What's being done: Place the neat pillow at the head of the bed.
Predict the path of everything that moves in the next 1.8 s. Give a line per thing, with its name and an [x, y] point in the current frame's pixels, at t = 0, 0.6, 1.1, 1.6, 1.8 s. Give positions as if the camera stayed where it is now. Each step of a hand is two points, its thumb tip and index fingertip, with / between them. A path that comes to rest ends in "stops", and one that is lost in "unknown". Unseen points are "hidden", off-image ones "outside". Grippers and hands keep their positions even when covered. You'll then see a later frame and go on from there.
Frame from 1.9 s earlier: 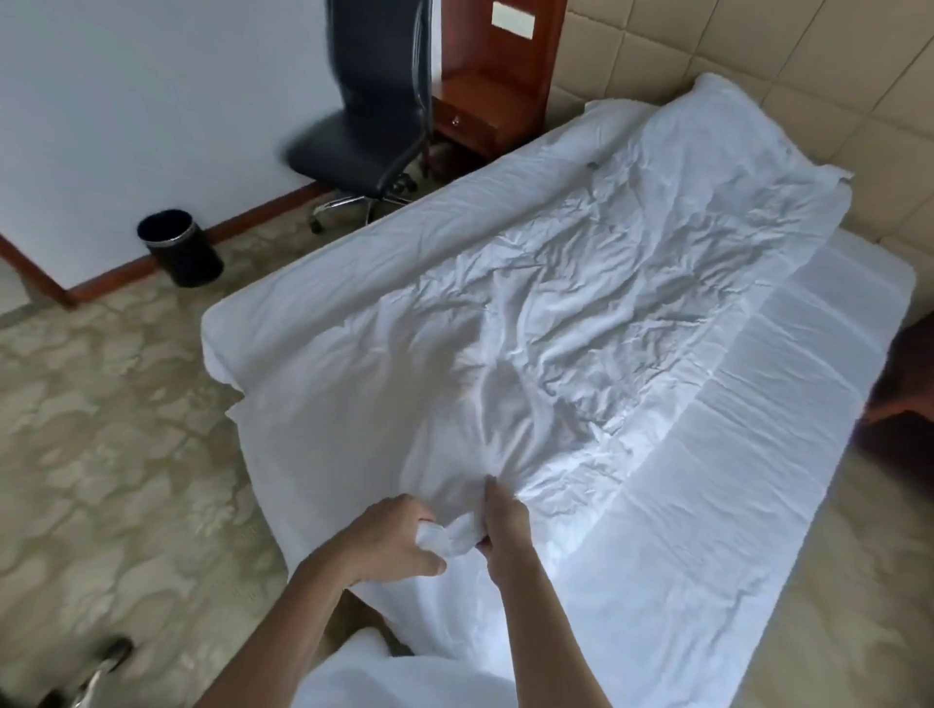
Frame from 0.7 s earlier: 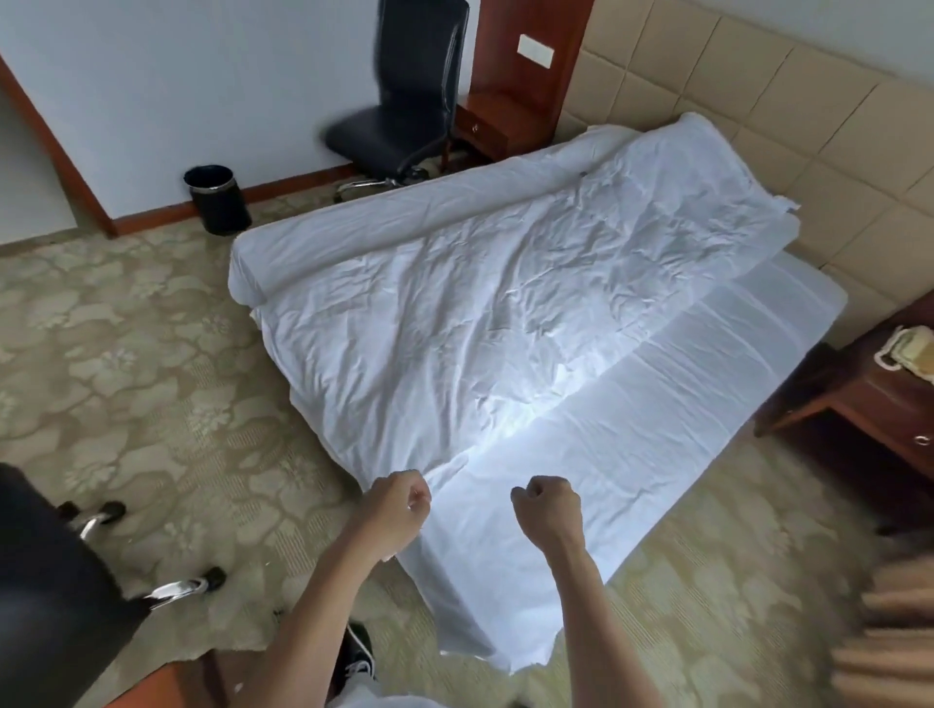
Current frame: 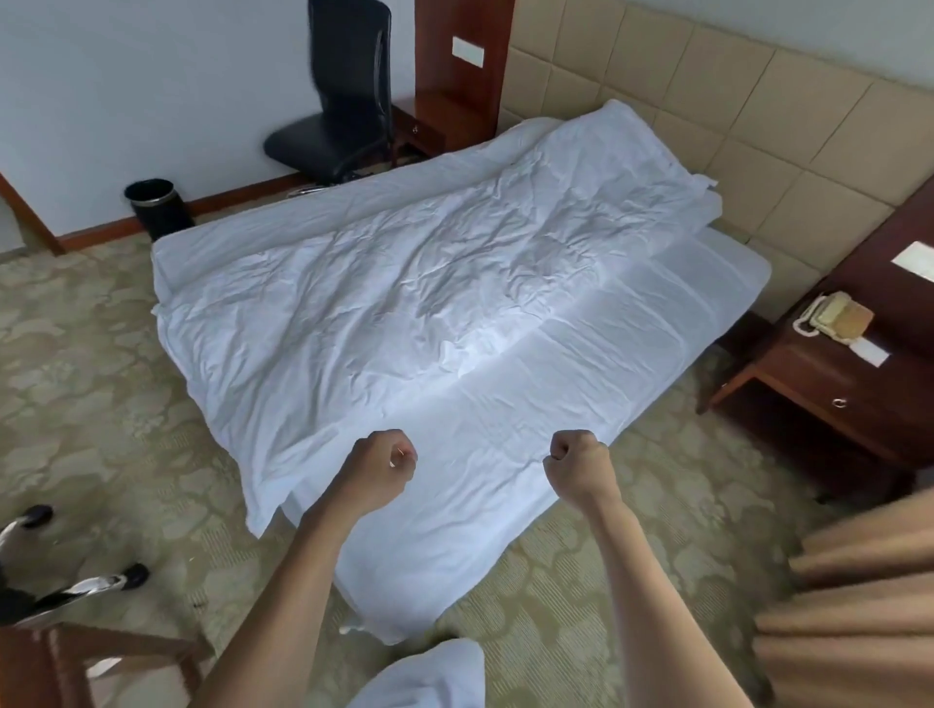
left hand: [404, 457]/[412, 467] [436, 376]/[443, 382] [407, 371]/[412, 370] [412, 385]/[417, 385] [396, 364]/[386, 367]
right hand: [567, 466]/[565, 465] [535, 348]/[536, 342] [477, 318]/[478, 313] [433, 338]/[433, 337] [417, 345]/[400, 338]

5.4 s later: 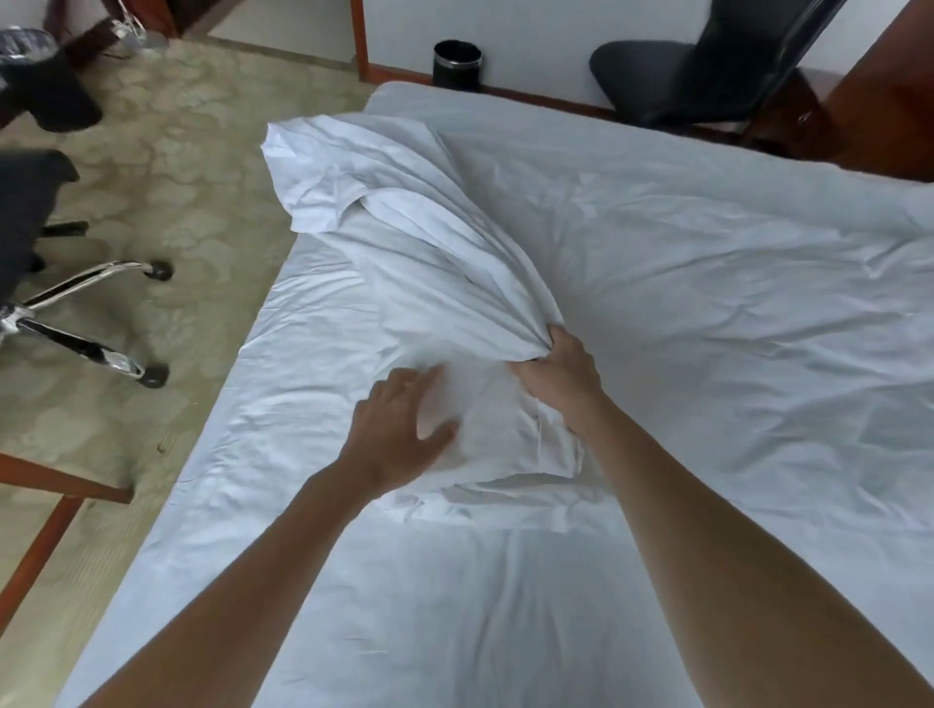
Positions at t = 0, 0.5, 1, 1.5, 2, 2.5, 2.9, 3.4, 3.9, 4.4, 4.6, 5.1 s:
white duvet: [613, 336] [933, 381] outside [924, 384] [840, 372] [803, 367] [837, 358] [763, 321] [695, 322] [734, 351] [778, 362] [872, 398]
left hand: [460, 417]/[437, 362] [754, 401]/[713, 352] [777, 450]/[723, 381] [704, 484]/[679, 393] [637, 490]/[665, 399] [629, 467]/[665, 393] [665, 375]/[660, 338] [652, 293]/[674, 216] [623, 317]/[650, 247] [655, 314]/[639, 279] [684, 347]/[642, 311] [749, 466]/[686, 401]
right hand: [511, 353]/[529, 346] [923, 409]/[918, 390] outside/[922, 422] [877, 444]/[884, 384] [786, 505]/[792, 402] [753, 485]/[765, 398] [794, 373]/[803, 330] [742, 303]/[760, 215] [697, 300]/[702, 247] [711, 324]/[729, 295] [748, 361]/[762, 338] [818, 470]/[845, 446]

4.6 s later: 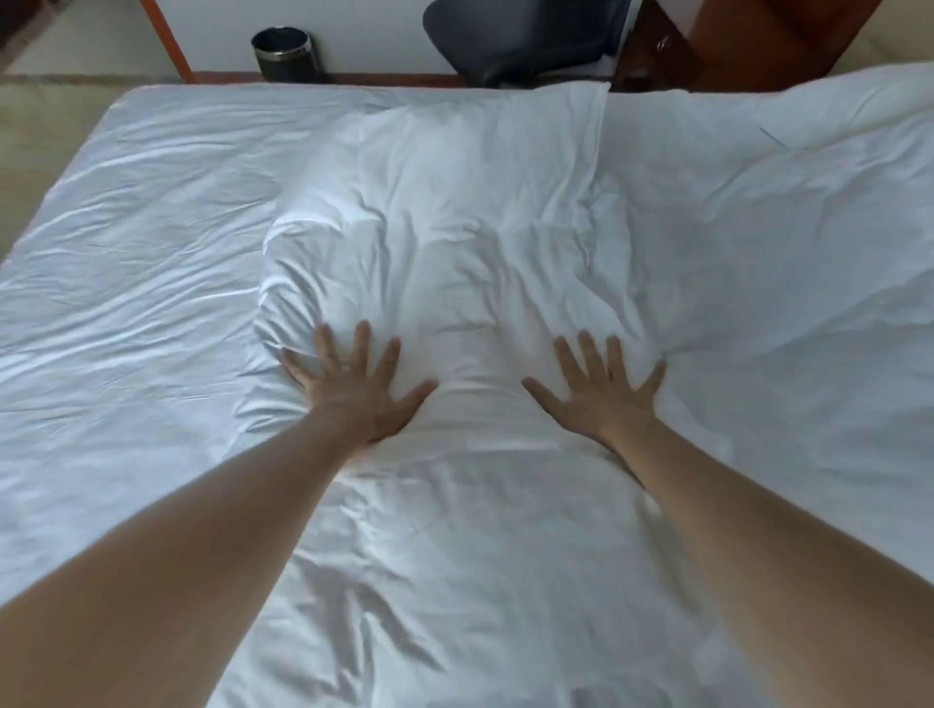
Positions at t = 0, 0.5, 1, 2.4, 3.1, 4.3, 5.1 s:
white duvet: [569, 372] [666, 414] [789, 421] outside outside outside outside
left hand: [435, 381]/[396, 335] [502, 558]/[425, 467] [740, 544]/[656, 481] outside/[933, 533] outside outside outside
right hand: [526, 381]/[560, 337] [614, 529]/[667, 472] [823, 557]/[811, 485] outside outside outside outside

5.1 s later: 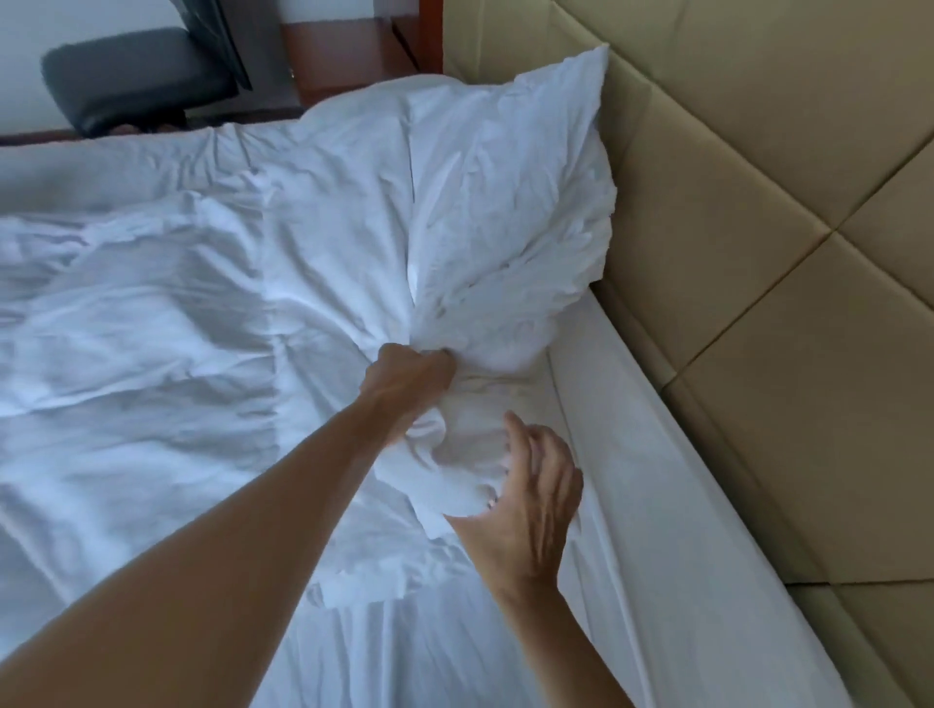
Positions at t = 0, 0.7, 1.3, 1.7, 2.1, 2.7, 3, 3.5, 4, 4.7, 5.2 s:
white duvet: [306, 358] outside outside outside outside [16, 432] outside outside [14, 375] [164, 338] [182, 346]
left hand: [448, 361]/[429, 372] outside outside outside outside [47, 629]/[1, 506] [8, 619]/outside outside [24, 299]/outside [151, 326]/[123, 248] [139, 293]/[139, 261]
right hand: [438, 489]/[505, 415] outside/[45, 442] outside outside [93, 613]/[134, 447] [242, 627]/[228, 465] [237, 627]/[216, 467] [114, 407]/[113, 341] [190, 337]/[189, 226] [198, 310]/[235, 226] [195, 297]/[237, 243]

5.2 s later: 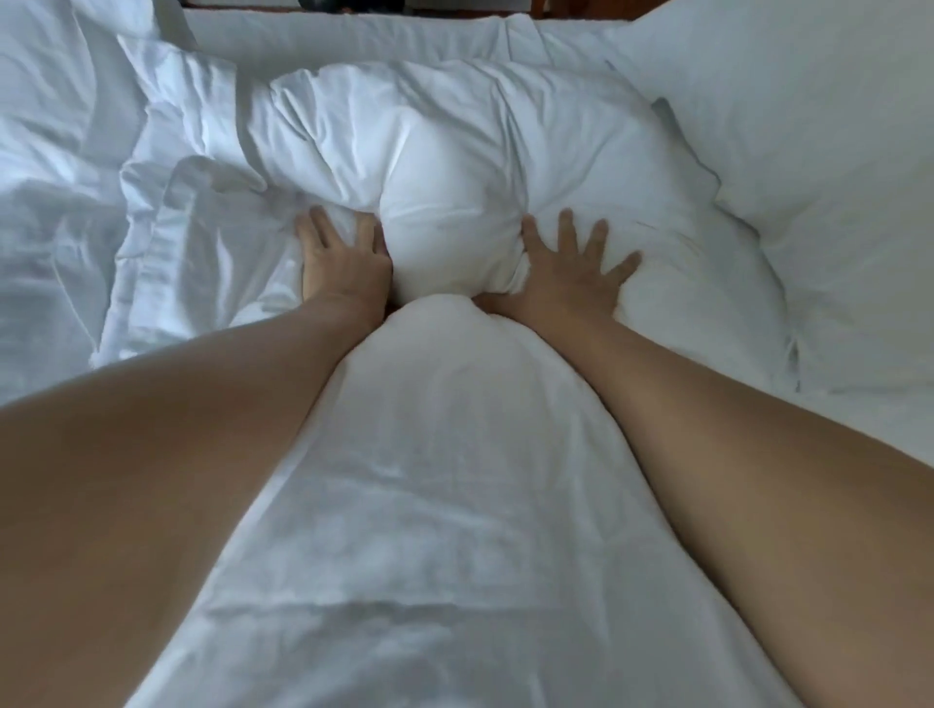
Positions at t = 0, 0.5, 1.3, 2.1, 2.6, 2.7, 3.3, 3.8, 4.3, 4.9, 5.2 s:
white duvet: [423, 365] [317, 506] [149, 683] hidden hidden hidden hidden hidden hidden hidden hidden
left hand: [376, 274]/[377, 222] [358, 463]/[332, 396] outside outside unknown
right hand: [466, 300]/[528, 215] [554, 479]/[611, 397] outside unknown

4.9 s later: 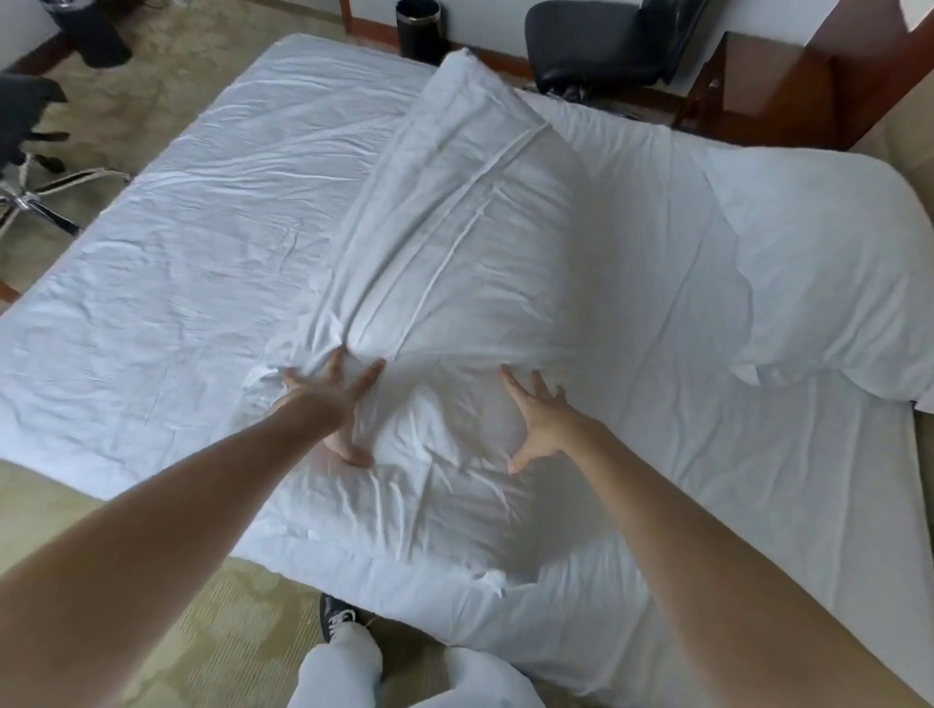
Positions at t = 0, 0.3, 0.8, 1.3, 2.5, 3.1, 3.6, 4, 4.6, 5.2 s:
white duvet: [438, 321] [429, 310] [414, 316] [406, 302] [440, 275] [417, 312] [399, 341] [406, 334] [405, 328] [421, 332]
left hand: [380, 466]/[378, 351] [357, 458]/[362, 353] [349, 449]/[362, 358] [436, 298]/[456, 239] [392, 271]/[439, 214] [393, 292]/[394, 254] [338, 397]/[339, 328] [299, 479]/[314, 374] [317, 437]/[317, 354] [357, 307]/[313, 324]
right hand: [513, 472]/[505, 367] [470, 480]/[475, 367] [454, 469]/[458, 367] [499, 311]/[524, 267] [472, 279]/[492, 214] [457, 309]/[493, 276] [423, 422]/[480, 356] [422, 499]/[474, 395] [432, 426]/[476, 390] [506, 341]/[533, 367]

